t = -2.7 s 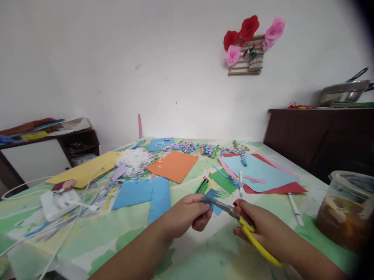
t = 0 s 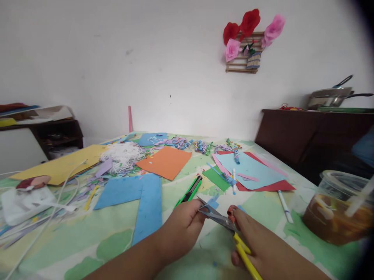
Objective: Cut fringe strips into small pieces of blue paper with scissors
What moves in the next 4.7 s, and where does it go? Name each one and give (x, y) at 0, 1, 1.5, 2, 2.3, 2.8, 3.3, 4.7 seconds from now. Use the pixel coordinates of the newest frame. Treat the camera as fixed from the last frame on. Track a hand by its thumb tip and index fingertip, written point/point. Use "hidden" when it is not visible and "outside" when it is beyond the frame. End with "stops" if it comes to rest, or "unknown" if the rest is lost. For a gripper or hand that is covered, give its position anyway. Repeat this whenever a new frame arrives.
scissors with yellow and red handles: (234, 229) (235, 231) (234, 232) (233, 233) (233, 234) (235, 239) (234, 234) (236, 233)
small blue paper piece: (207, 205) (207, 210) (208, 207) (208, 208) (208, 208) (207, 217) (205, 208) (206, 210)
left hand: (206, 211)/(205, 222) (210, 222)/(202, 230) (205, 216)/(208, 230) (208, 215)/(214, 229) (208, 218)/(211, 233) (211, 228)/(202, 239) (207, 213)/(202, 226) (208, 215)/(207, 231)
right hand: (236, 254)/(227, 220) (239, 254)/(228, 222) (240, 258)/(225, 223) (239, 259)/(227, 224) (240, 261)/(227, 227) (237, 256)/(226, 229) (242, 257)/(229, 227) (242, 258)/(228, 224)

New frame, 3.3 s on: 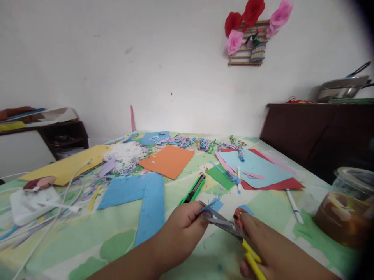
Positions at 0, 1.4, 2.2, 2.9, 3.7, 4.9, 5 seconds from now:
left hand: (211, 215)/(206, 229) (212, 217)/(211, 234) (212, 227)/(212, 236) (212, 215)/(208, 222) (209, 220)/(211, 226) (216, 220)/(213, 228) (215, 223)/(211, 232)
right hand: (249, 261)/(234, 228) (250, 262)/(234, 225) (245, 259)/(232, 228) (245, 254)/(236, 226) (249, 259)/(235, 227) (247, 257)/(233, 228) (247, 257)/(234, 231)

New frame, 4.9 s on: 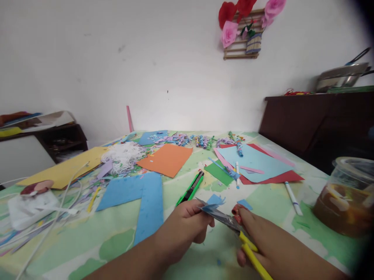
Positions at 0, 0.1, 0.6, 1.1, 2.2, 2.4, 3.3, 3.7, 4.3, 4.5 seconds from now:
scissors with yellow and red handles: (238, 229) (238, 229) (238, 227) (236, 230) (237, 231) (239, 228) (253, 205) (257, 198) (252, 202) (243, 216)
small blue paper piece: (209, 208) (209, 209) (203, 202) (204, 208) (202, 204) (207, 207) (223, 221) (231, 213) (206, 211) (196, 205)
left hand: (213, 216)/(209, 224) (211, 220)/(207, 228) (206, 211)/(204, 219) (211, 209)/(215, 224) (204, 215)/(203, 221) (207, 219)/(205, 227) (213, 231)/(209, 239) (228, 227)/(227, 203) (211, 203)/(206, 206) (202, 198)/(201, 199)
right hand: (245, 251)/(231, 223) (245, 251)/(232, 226) (245, 247)/(232, 216) (243, 250)/(231, 222) (240, 245)/(231, 224) (242, 244)/(232, 221) (234, 219)/(240, 213) (238, 211)/(242, 207) (239, 209)/(240, 204) (237, 233)/(229, 211)

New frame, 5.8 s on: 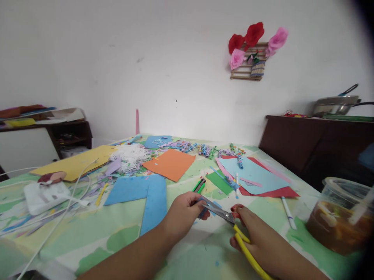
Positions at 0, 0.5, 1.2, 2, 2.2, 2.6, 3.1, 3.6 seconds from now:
small blue paper piece: (202, 205) (204, 206) (204, 208) (204, 206) (205, 208) (204, 207) (204, 210) (205, 214)
left hand: (206, 202)/(210, 207) (206, 204)/(211, 209) (207, 211)/(213, 214) (208, 213)/(212, 213) (208, 212)/(211, 212) (209, 214)/(212, 214) (207, 215)/(211, 218) (210, 214)/(211, 220)
right hand: (234, 238)/(230, 213) (236, 239)/(230, 214) (235, 240)/(230, 214) (236, 239)/(232, 215) (235, 240)/(232, 214) (237, 242)/(232, 216) (237, 245)/(233, 222) (237, 247)/(237, 226)

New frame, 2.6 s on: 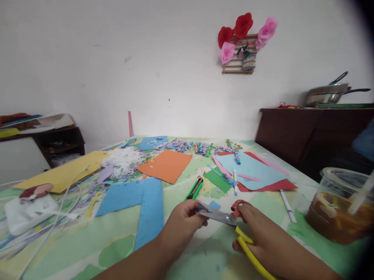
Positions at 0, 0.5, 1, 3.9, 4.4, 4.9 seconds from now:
scissors with yellow and red handles: (235, 223) (236, 225) (238, 226) hidden (273, 190) (255, 199)
small blue paper piece: (201, 210) (201, 213) (203, 218) hidden (228, 181) (228, 181)
small blue paper piece: (214, 205) (214, 205) (214, 205) (214, 205) (220, 208) (210, 192)
left hand: (207, 217)/(210, 216) (205, 218)/(209, 221) (208, 217)/(209, 224) (239, 176)/(237, 174) (226, 219)/(214, 205) (206, 196)/(207, 199)
right hand: (238, 243)/(231, 215) (238, 246)/(233, 222) (239, 248)/(238, 226) unknown

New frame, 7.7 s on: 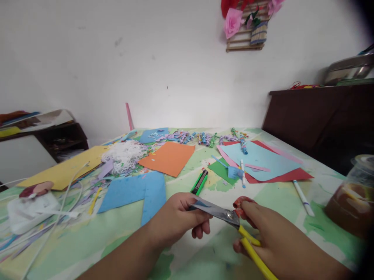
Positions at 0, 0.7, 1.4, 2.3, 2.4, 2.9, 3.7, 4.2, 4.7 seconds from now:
left hand: (210, 217)/(211, 222) (209, 202)/(210, 209) (209, 205)/(210, 218) (212, 206)/(205, 217) (211, 206)/(205, 216) (207, 213)/(205, 221) (206, 202)/(211, 212) (207, 206)/(212, 216) (204, 204)/(207, 216)
right hand: (236, 243)/(235, 221) (240, 237)/(233, 206) (242, 245)/(234, 221) (236, 241)/(233, 222) (236, 240)/(233, 220) (236, 238)/(234, 218) (241, 240)/(237, 218) (241, 238)/(236, 214) (238, 237)/(235, 212)

